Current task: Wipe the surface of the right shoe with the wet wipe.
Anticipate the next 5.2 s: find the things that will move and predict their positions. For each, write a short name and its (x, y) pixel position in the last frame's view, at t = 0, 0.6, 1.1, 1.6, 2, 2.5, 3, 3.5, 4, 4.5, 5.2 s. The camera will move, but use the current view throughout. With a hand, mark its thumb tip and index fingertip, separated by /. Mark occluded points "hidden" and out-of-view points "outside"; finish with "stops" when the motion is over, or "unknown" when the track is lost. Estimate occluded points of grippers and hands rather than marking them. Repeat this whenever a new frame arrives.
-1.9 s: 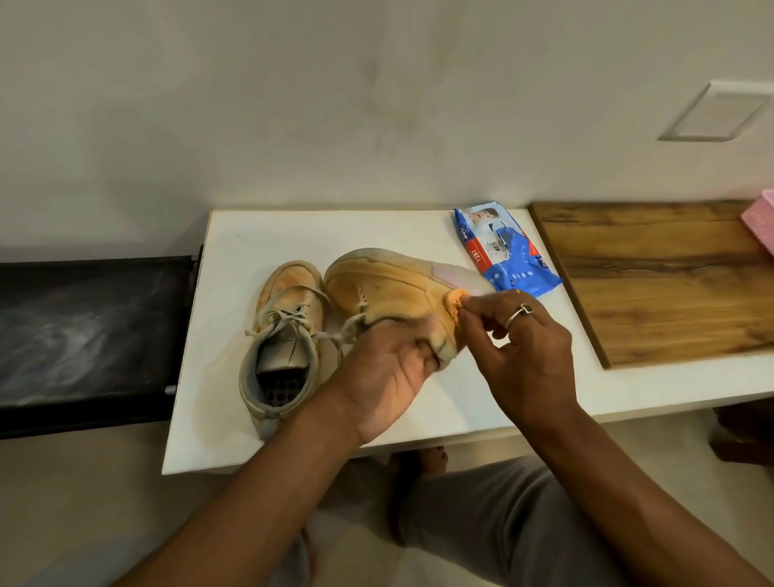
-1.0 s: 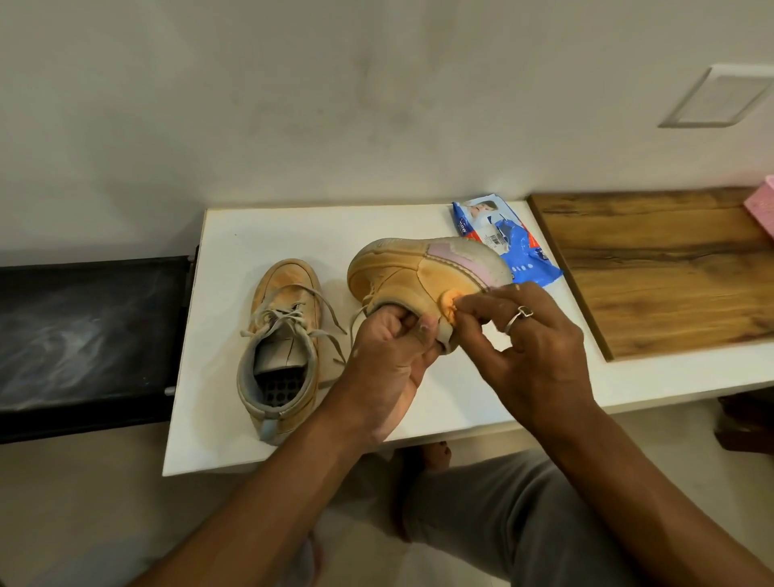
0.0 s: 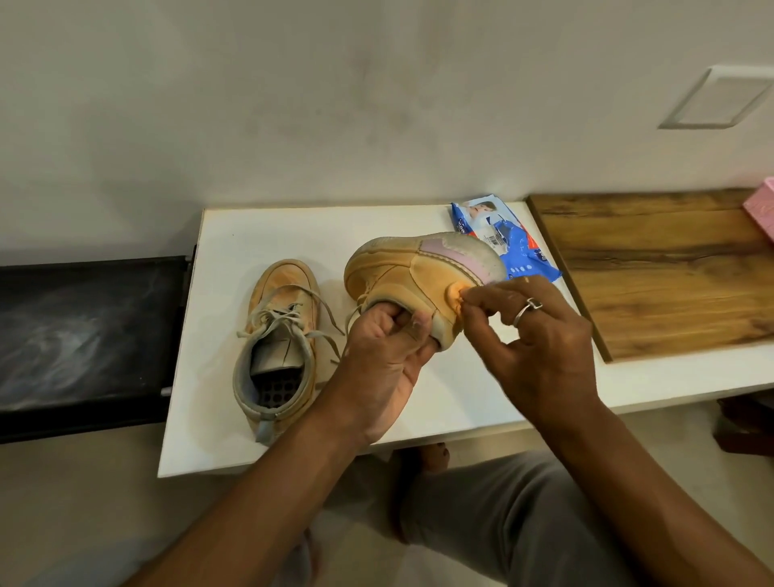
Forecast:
tan lace-up shoe: (414, 276) (414, 275) (415, 281) (410, 289) (420, 284) (437, 275) (422, 265) (412, 257) (421, 263) (417, 263) (417, 256)
orange-stained wet wipe: (457, 295) (443, 306) (437, 313) (445, 288) (448, 291) (473, 302) (444, 274) (413, 264) (427, 250) (425, 253) (410, 276)
left hand: (427, 309)/(435, 285) (426, 312)/(435, 288) (431, 323)/(435, 301) (436, 345)/(430, 339) unknown
right hand: (462, 311)/(469, 293) (455, 313)/(459, 297) (442, 326)/(445, 308) (441, 290)/(450, 277) (444, 294)/(452, 285) (476, 317)/(488, 301) (455, 285)/(459, 263) (427, 267)/(425, 273) (441, 251)/(436, 248) (440, 254)/(431, 247) (429, 277)/(421, 267)

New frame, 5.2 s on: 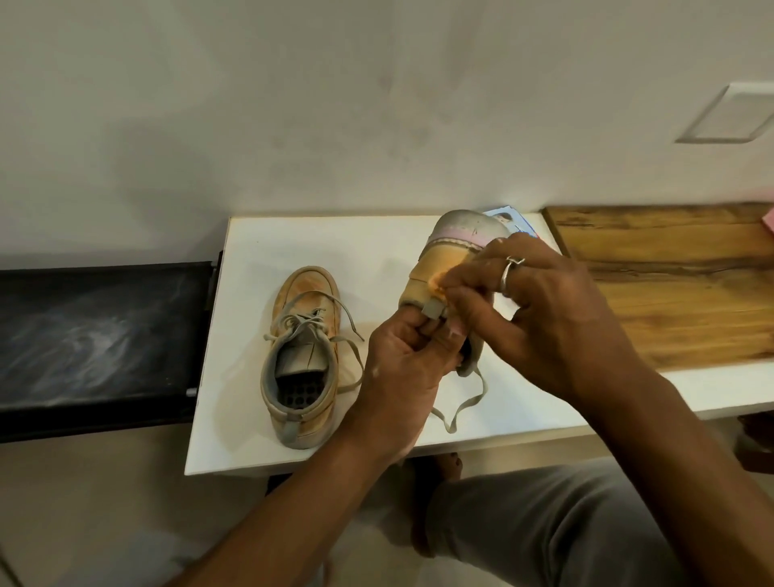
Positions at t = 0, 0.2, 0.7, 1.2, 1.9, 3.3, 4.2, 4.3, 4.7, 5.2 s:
tan lace-up shoe: (444, 264) (446, 266) (429, 265) (414, 255) (408, 252) (413, 255) (387, 282) (384, 290) (390, 302) (388, 310)
orange-stained wet wipe: (438, 283) (453, 274) (464, 263) (434, 277) (431, 283) (447, 282) (432, 303) (420, 310) (426, 311) (417, 320)
left hand: (462, 317)/(472, 295) (464, 314)/(469, 292) (433, 301)/(437, 277) (405, 287)/(413, 267) (410, 293)/(416, 264) (427, 319)/(429, 271) (433, 340)/(424, 332) (445, 345)/(438, 319) (433, 359)/(426, 356) (438, 344)/(415, 358)
right hand: (457, 284)/(448, 275) (470, 278)/(461, 264) (474, 269)/(471, 253) (448, 277)/(441, 265) (442, 284)/(437, 269) (454, 277)/(448, 272) (438, 302)/(434, 293) (429, 308)/(421, 300) (433, 303)/(427, 298) (425, 316)/(417, 308)

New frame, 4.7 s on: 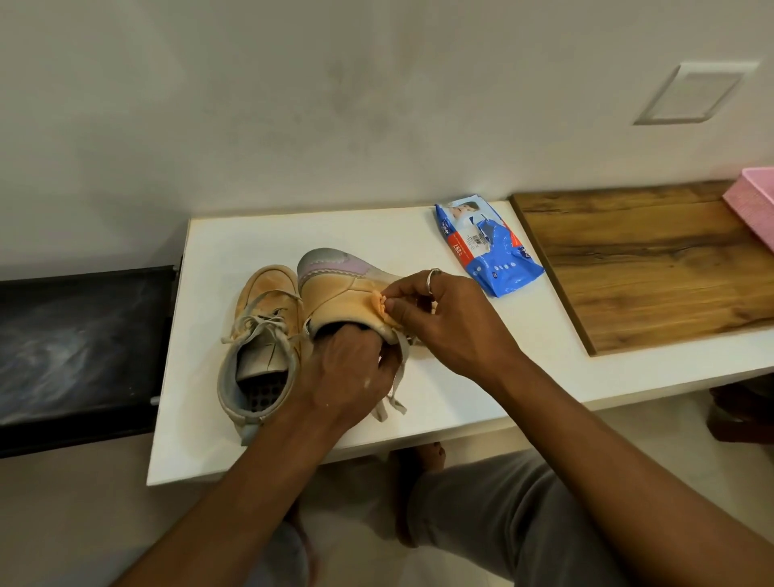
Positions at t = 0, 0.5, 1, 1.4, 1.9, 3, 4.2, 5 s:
tan lace-up shoe: (348, 298) (345, 306) (345, 312) (341, 313) (346, 314) (354, 317) (349, 316) (346, 318)
orange-stained wet wipe: (381, 305) (372, 315) (370, 327) (357, 324) (374, 338) (389, 306) (367, 333) (369, 327)
left hand: (394, 352)/(386, 350) (396, 338)/(376, 353) (396, 348)/(378, 361) (395, 349)/(380, 362) (397, 354)/(381, 367) (396, 351)/(377, 372) (397, 358)/(384, 366) (391, 358)/(379, 369)
right hand: (387, 297)/(382, 292) (380, 310)/(373, 302) (378, 321)/(369, 322) (366, 316)/(357, 314) (379, 329)/(371, 330) (395, 296)/(388, 296) (372, 325)/(366, 326) (373, 322)/(368, 322)

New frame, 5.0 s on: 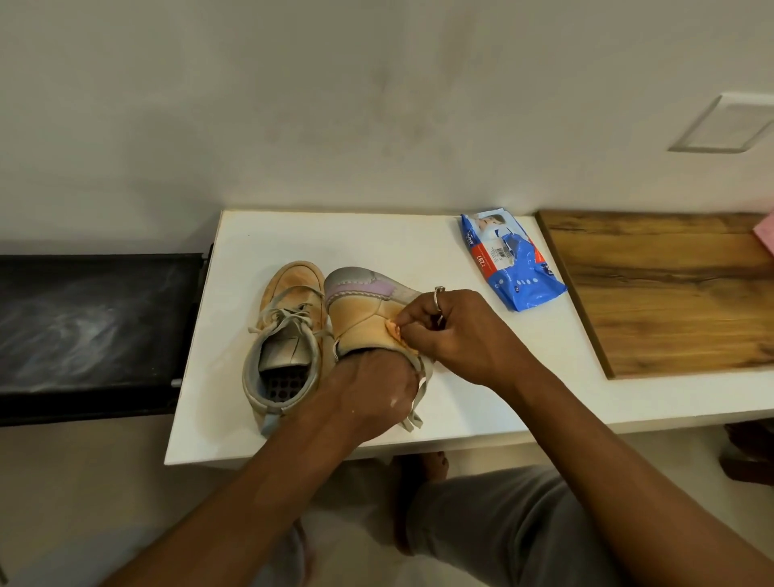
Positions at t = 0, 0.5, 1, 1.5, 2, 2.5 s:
tan lace-up shoe: (371, 318) (376, 320) (384, 318) (397, 315) (432, 306) (421, 354)
orange-stained wet wipe: (394, 329) (401, 338) (426, 339) (446, 314) (439, 301) (423, 315)
left hand: (413, 362)/(399, 372) (415, 361)/(397, 377) (416, 356)/(400, 375) (417, 345)/(410, 352) (412, 323)/(429, 317) (406, 341)/(417, 326)
right hand: (400, 325)/(394, 324) (405, 334)/(402, 338) (430, 329)/(430, 333) (455, 303)/(448, 300) (455, 293)/(440, 288) (434, 312)/(422, 308)

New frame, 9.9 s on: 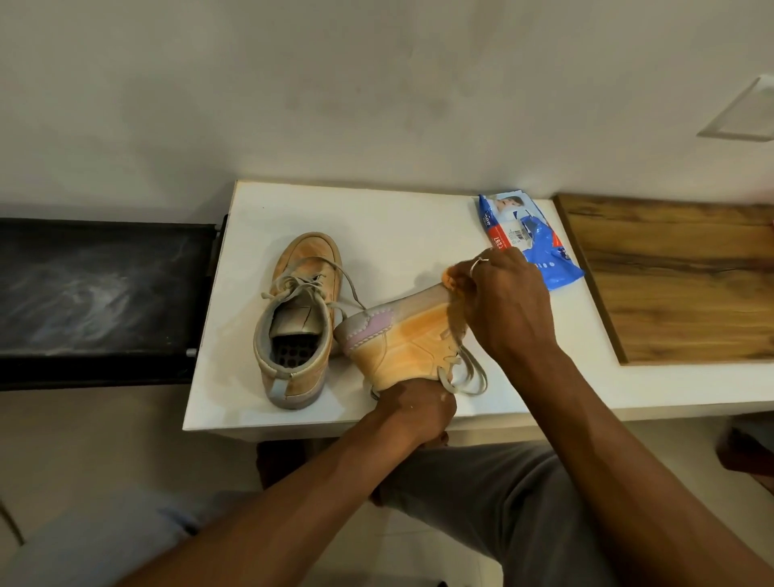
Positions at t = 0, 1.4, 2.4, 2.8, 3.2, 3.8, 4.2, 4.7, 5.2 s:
tan lace-up shoe: (412, 338) (397, 345) (404, 339) (406, 338) (414, 335) (415, 335) (398, 341) (412, 336) (415, 335)
right hand: (462, 282)/(460, 269) (394, 309)/(393, 298) (415, 292)/(418, 293) (429, 291)/(430, 294) (447, 276)/(451, 284) (441, 274)/(446, 279) (400, 300)/(400, 302) (434, 281)/(436, 285) (455, 271)/(455, 274)

